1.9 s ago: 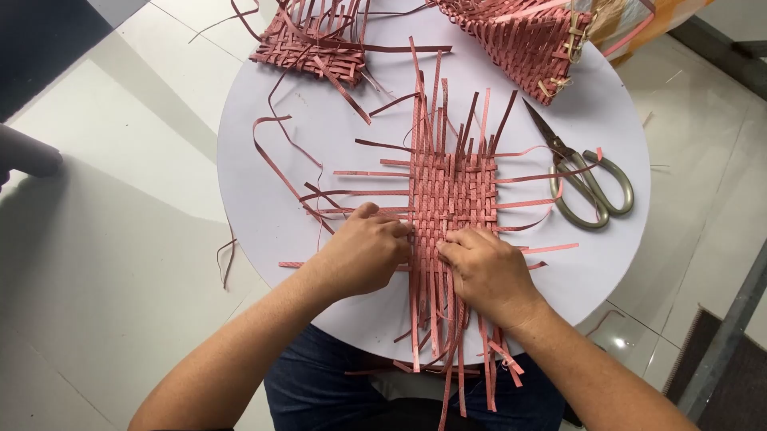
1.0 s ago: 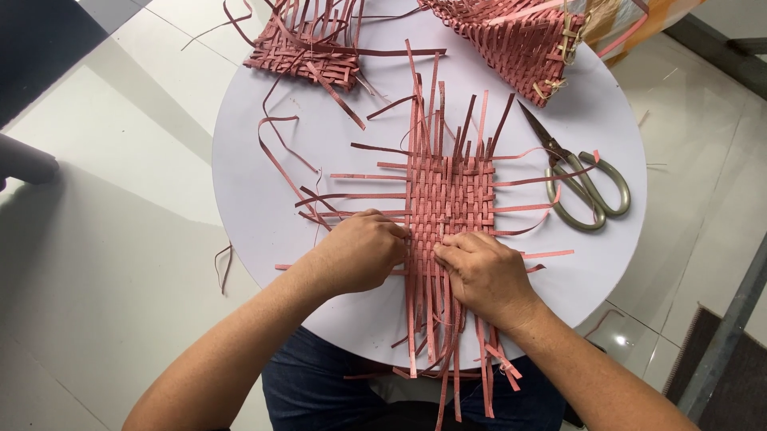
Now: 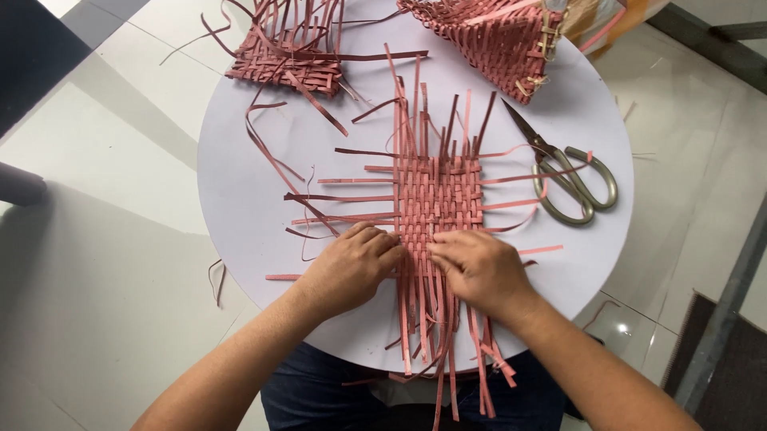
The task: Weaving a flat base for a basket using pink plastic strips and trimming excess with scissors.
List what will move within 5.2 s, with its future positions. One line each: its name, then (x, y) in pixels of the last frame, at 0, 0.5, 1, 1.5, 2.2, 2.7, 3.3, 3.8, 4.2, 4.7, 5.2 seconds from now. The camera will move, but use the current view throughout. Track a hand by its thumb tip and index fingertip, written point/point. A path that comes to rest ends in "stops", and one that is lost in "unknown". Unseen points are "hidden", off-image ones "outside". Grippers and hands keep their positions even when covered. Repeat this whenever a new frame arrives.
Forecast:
flat pink woven basket base: (437, 217) (435, 218) (433, 216) (436, 218) (437, 215) (442, 216) (442, 215) (440, 216) (446, 212) (448, 205) (444, 214)
left hand: (394, 260)/(400, 252) (416, 270)/(411, 263) (412, 269)/(416, 265) (394, 284)/(419, 265) (400, 276)/(411, 266) (399, 275)/(403, 272) (402, 271)/(409, 266) (402, 267)/(410, 264) (402, 263)/(410, 263) (402, 254)/(413, 257) (443, 271)/(430, 260)
right hand: (433, 254)/(429, 253) (462, 253)/(460, 247) (463, 270)/(460, 267) (430, 272)/(428, 266) (440, 273)/(437, 269) (443, 274)/(437, 270) (441, 274)/(432, 265) (436, 267)/(433, 265) (441, 268)/(435, 263) (443, 257)/(433, 254) (480, 267)/(477, 265)

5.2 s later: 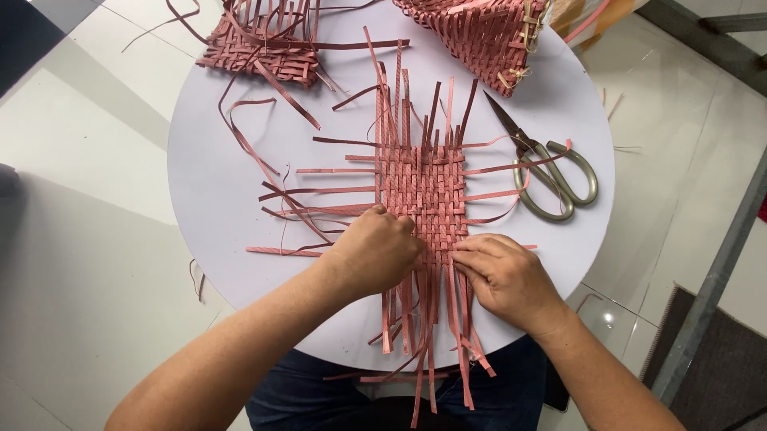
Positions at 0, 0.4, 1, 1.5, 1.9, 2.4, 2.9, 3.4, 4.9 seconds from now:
left hand: (420, 265)/(407, 254) (418, 261)/(415, 259) (416, 253)/(423, 253) (414, 250)/(418, 251) (368, 276)/(379, 257) (373, 265)/(379, 260) (373, 265)/(382, 257) (374, 263)/(379, 259) (400, 270)/(396, 249)
right hand: (455, 261)/(453, 260) (446, 261)/(446, 254) (447, 252)/(442, 249) (449, 255)/(443, 250) (415, 259)/(413, 249) (407, 262)/(403, 256) (402, 265)/(405, 265) (413, 264)/(400, 253) (408, 257)/(405, 256)

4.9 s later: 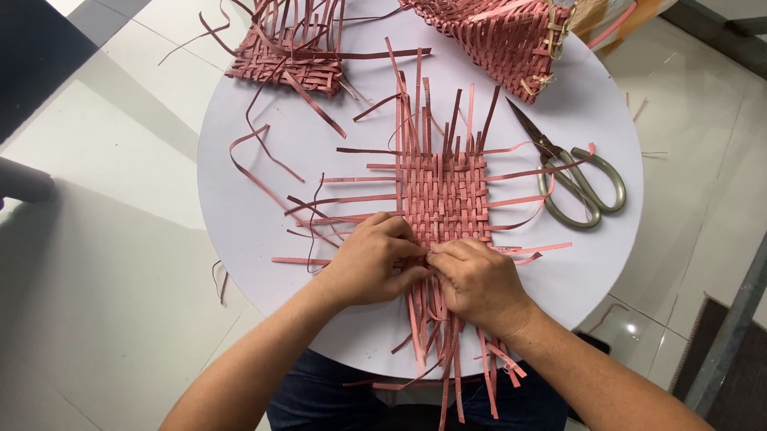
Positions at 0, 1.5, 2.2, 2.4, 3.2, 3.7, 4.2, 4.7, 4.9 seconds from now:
left hand: (428, 277)/(423, 256) (445, 276)/(460, 268) (464, 275)/(487, 268) (464, 277)/(484, 269) (459, 279)/(479, 271) (465, 281)/(483, 268) (468, 280)/(482, 269) (470, 280)/(484, 269) (468, 281)/(477, 271)
right hand: (435, 264)/(431, 262) (492, 284)/(493, 268) (500, 300)/(493, 280) (502, 307)/(493, 299) (487, 321)/(491, 301) (495, 346)/(468, 338) (523, 331)/(510, 300) (489, 339)/(489, 308) (492, 326)/(479, 280)

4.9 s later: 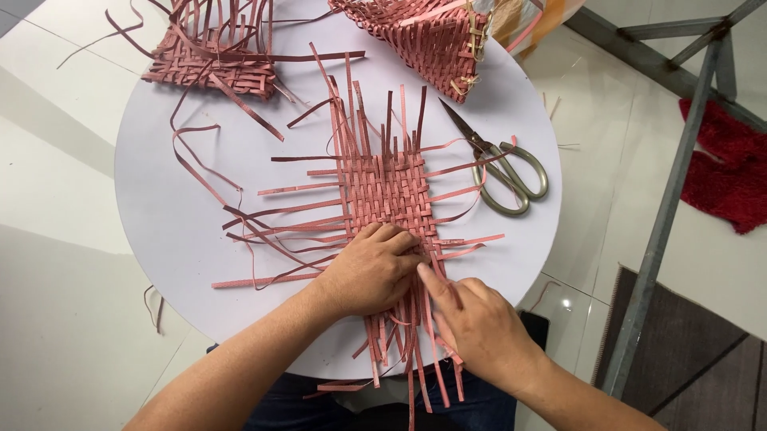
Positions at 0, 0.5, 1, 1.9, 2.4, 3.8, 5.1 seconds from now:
right hand: (440, 310)/(424, 268) (442, 330)/(442, 283) (448, 313)/(446, 313) (443, 328)/(439, 309) (433, 320)/(421, 285) (467, 331)/(439, 288) (424, 253)/(418, 247)

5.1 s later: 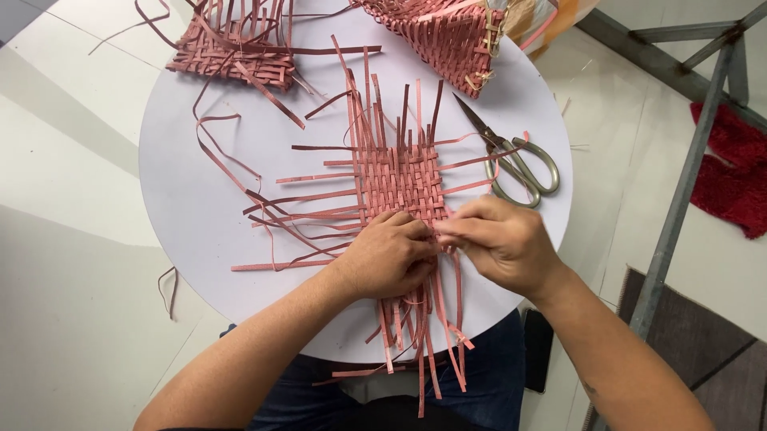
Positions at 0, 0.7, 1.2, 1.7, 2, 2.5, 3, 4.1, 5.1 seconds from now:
metal scissors: (506, 151) (506, 151) (506, 151) (506, 151) (504, 153) (580, 152) (542, 247) (522, 236) (522, 230)
left hand: (429, 267)/(432, 256) (427, 262)/(431, 254) (429, 260)/(437, 245) (430, 262)/(440, 246) (433, 265)/(445, 245) stops
right hand: (444, 237)/(439, 232) (419, 171)/(431, 166) (423, 175)/(431, 169) (454, 220)/(453, 203) (516, 182)/(517, 159) (561, 185)/(571, 165) (546, 308)/(545, 252) (512, 268)/(532, 262) (511, 271)/(545, 256)

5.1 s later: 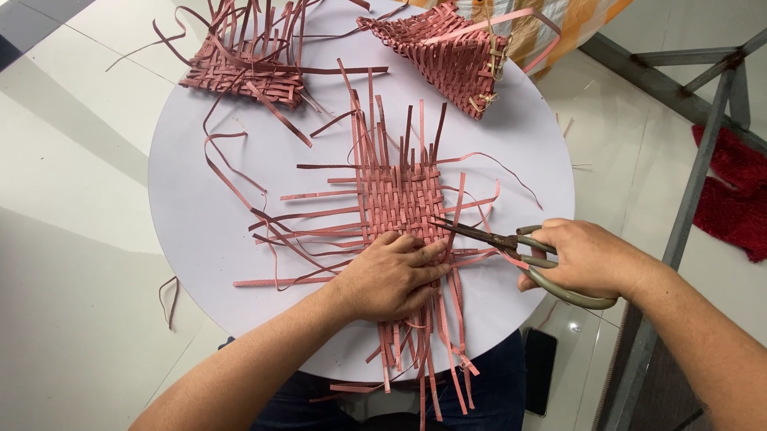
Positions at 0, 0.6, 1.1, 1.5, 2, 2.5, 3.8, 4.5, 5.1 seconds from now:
metal scissors: (525, 249) (525, 199) stops
left hand: (436, 289)/(451, 266) (431, 289)/(443, 268) (431, 287)/(440, 265) (429, 282)/(433, 267) (424, 278)/(424, 272) stops
right hand: (513, 289)/(547, 275) (529, 224)/(543, 201) (441, 247)/(443, 226) (447, 246)/(449, 226) (445, 248)/(441, 233) (453, 250)/(444, 247) (443, 249)/(437, 256) (443, 258)/(437, 268) (434, 266)/(444, 274)

